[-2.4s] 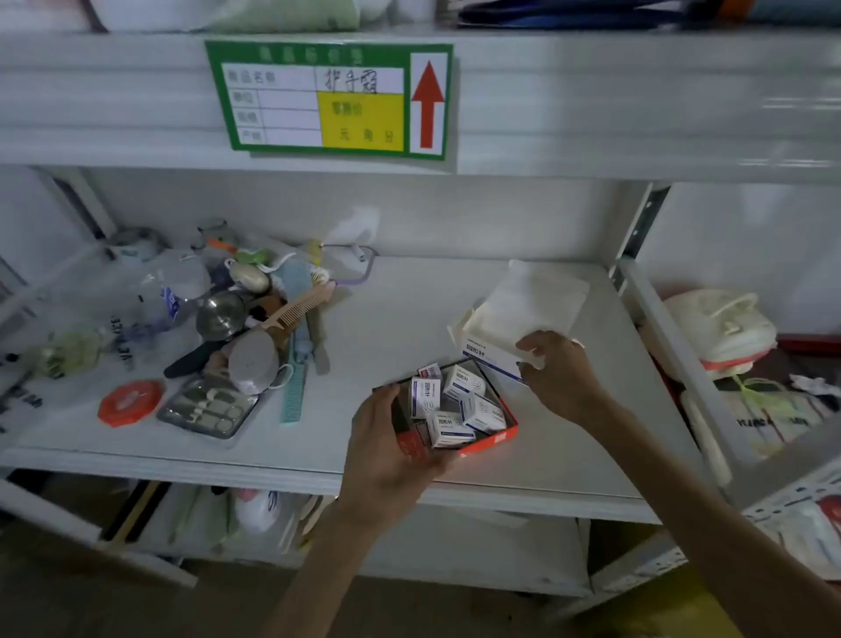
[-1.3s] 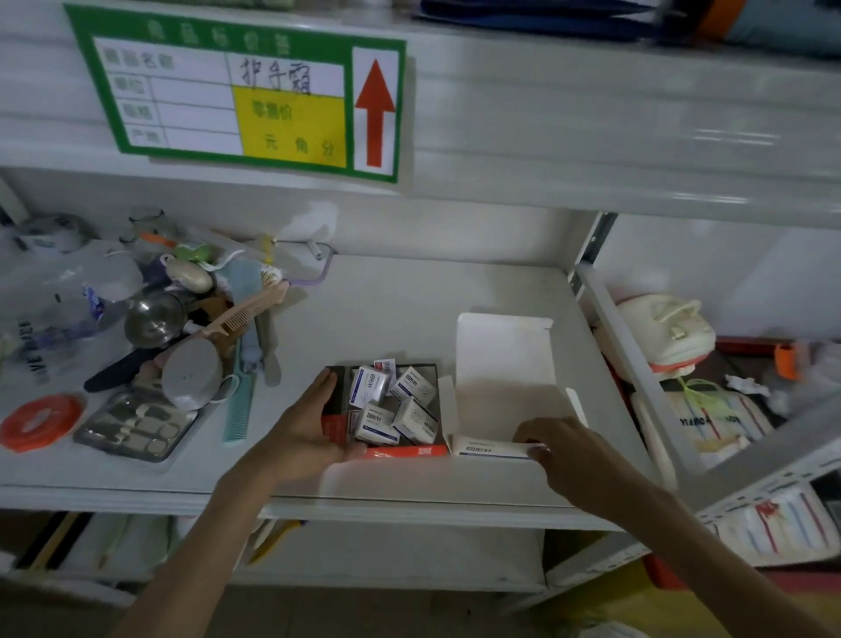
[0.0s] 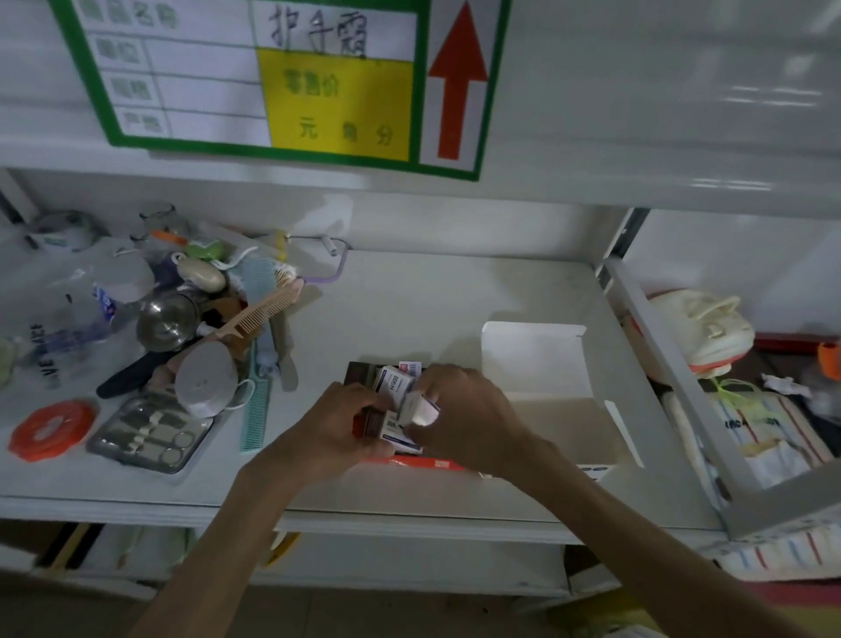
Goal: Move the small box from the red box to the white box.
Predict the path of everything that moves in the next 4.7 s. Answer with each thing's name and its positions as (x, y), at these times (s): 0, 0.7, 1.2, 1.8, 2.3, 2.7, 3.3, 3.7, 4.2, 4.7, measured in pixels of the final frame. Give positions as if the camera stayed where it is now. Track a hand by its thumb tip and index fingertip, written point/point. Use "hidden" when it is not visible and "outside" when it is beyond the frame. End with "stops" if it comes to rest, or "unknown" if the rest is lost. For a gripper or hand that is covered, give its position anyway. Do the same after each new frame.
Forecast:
white carton with open lid: (549, 410) (549, 410) (549, 410) (549, 410) (544, 403) (538, 402) (538, 397) (535, 397) (529, 402) (529, 402)
small white and blue box: (419, 409) (522, 441) (506, 448) stops
small white and blue box: (398, 433) (436, 394) (505, 399) (531, 397) (542, 403) (528, 407) (508, 413) stops
small white and blue box: (392, 385) (392, 385) (392, 385) (392, 385) (392, 385) (392, 385) (392, 385) (392, 385) (395, 382) (417, 367)
left hand: (397, 447)/(400, 408) (409, 413)/(409, 380) (488, 412)/(478, 384) (510, 412)/(507, 375) (520, 421)/(515, 413) (500, 414)/(492, 386) (508, 417)/(486, 399) (492, 417)/(484, 405) (410, 393)/(397, 372) (460, 364)/(437, 365)
right hand: (409, 419)/(414, 399) (513, 457)/(503, 420) (521, 455)/(501, 435) (525, 402)/(520, 410) (540, 402)/(546, 410) (541, 390)/(521, 373) (513, 428)/(489, 387) (503, 418)/(502, 405) (497, 414)/(496, 425) (515, 401)/(503, 377)

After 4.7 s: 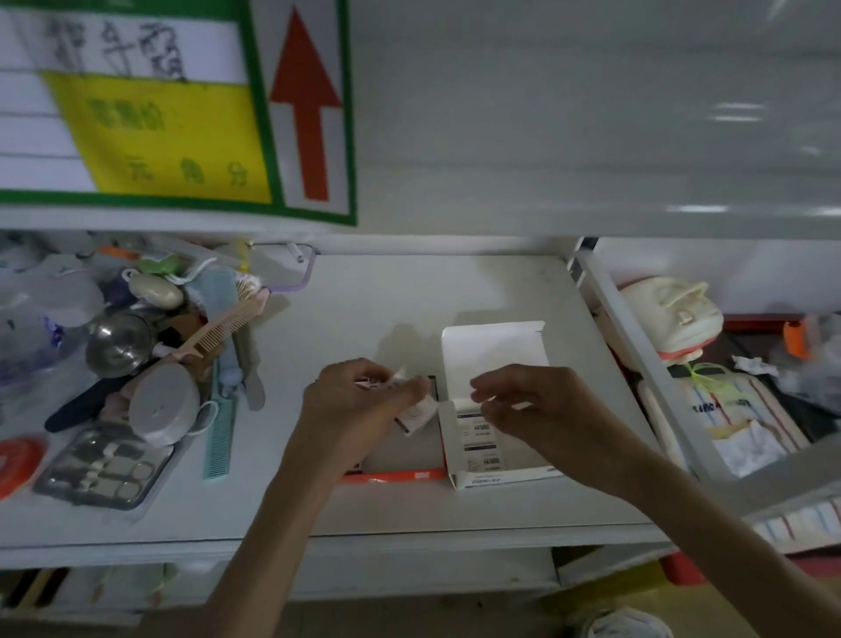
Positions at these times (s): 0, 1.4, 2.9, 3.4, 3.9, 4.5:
small white and blue box: (382, 383) (532, 454) (515, 443) stops
small white and blue box: (417, 413) (413, 405) (524, 424) (512, 428) (511, 425) (507, 412)
left hand: (426, 378)/(404, 379) (408, 421)/(419, 370) (494, 468)/(453, 413) (500, 476)/(468, 421) (491, 472)/(467, 421) (466, 467)/(445, 419)
right hand: (484, 412)/(472, 388) (543, 455)/(521, 436) (522, 424)/(513, 407) (516, 415)/(502, 410) (511, 423)/(506, 422) (496, 467)/(497, 412)

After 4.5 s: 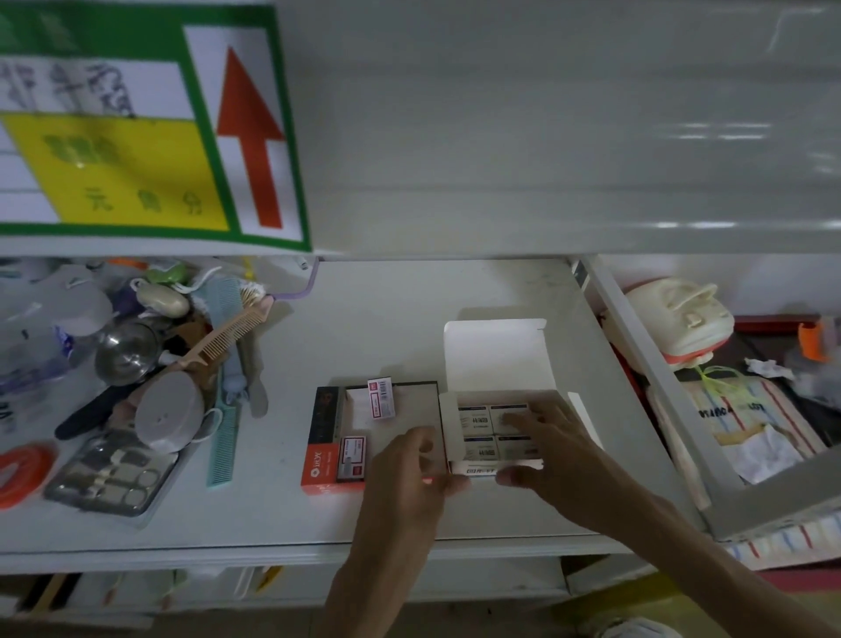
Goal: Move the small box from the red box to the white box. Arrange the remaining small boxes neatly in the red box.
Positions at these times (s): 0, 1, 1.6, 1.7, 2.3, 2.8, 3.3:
small red and white box: (381, 397) (381, 400) (384, 439) (381, 444) (379, 452) (379, 458) (377, 462)
left hand: (467, 474)/(446, 425) (350, 452)/(350, 445) (348, 450)/(359, 440) (351, 450)/(358, 436) (355, 442)/(350, 438) stops
right hand: (498, 474)/(500, 418) (388, 401)/(377, 392) (388, 449)/(389, 431) (383, 456)/(387, 438) (391, 449)/(382, 419) (384, 464)/(379, 444) (384, 454)/(372, 446)

